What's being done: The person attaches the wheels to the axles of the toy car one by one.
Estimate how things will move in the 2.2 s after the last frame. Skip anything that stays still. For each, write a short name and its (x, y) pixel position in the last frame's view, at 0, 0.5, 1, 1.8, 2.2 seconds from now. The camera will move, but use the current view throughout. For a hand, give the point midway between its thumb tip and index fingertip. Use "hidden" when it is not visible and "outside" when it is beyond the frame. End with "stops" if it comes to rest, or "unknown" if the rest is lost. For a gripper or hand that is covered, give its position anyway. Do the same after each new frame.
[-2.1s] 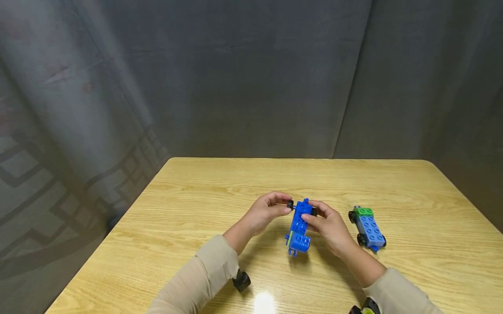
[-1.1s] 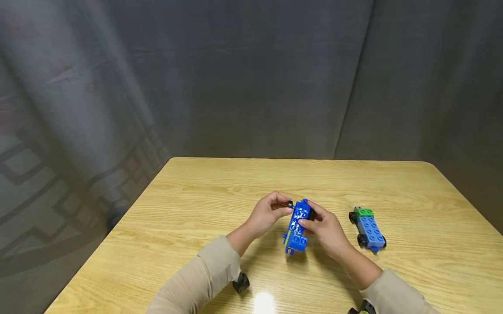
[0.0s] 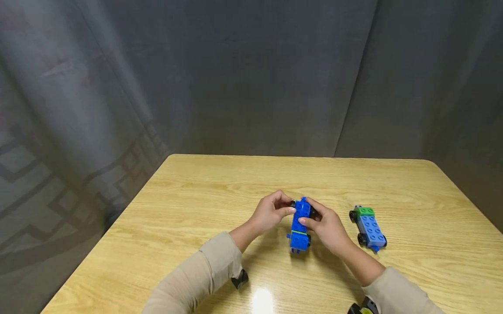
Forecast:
dark blue toy block car: (300, 224) (299, 221) (297, 214) (303, 210) (306, 209)
small black toy wheel: (292, 204) (291, 201) (287, 196) (295, 195) (298, 193)
left hand: (299, 207) (296, 205) (292, 199) (276, 195) (273, 201)
right hand: (306, 209) (305, 208) (301, 220) (307, 219) (308, 216)

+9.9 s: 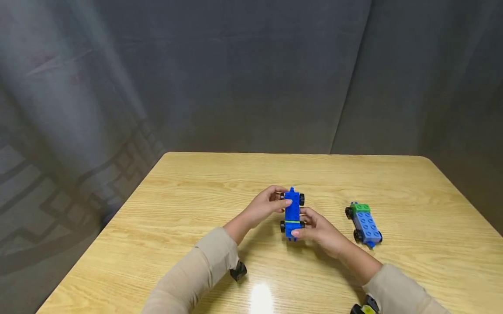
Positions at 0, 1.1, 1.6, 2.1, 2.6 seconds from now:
small black toy wheel: (282, 198) (271, 216) (281, 224) (287, 227) (284, 231)
small black toy wheel: (282, 226) (296, 227) (307, 219) (309, 216) (305, 222)
left hand: (294, 198) (279, 203) (282, 213) (285, 221) (284, 224)
right hand: (295, 224) (305, 210) (311, 201) (309, 200) (307, 208)

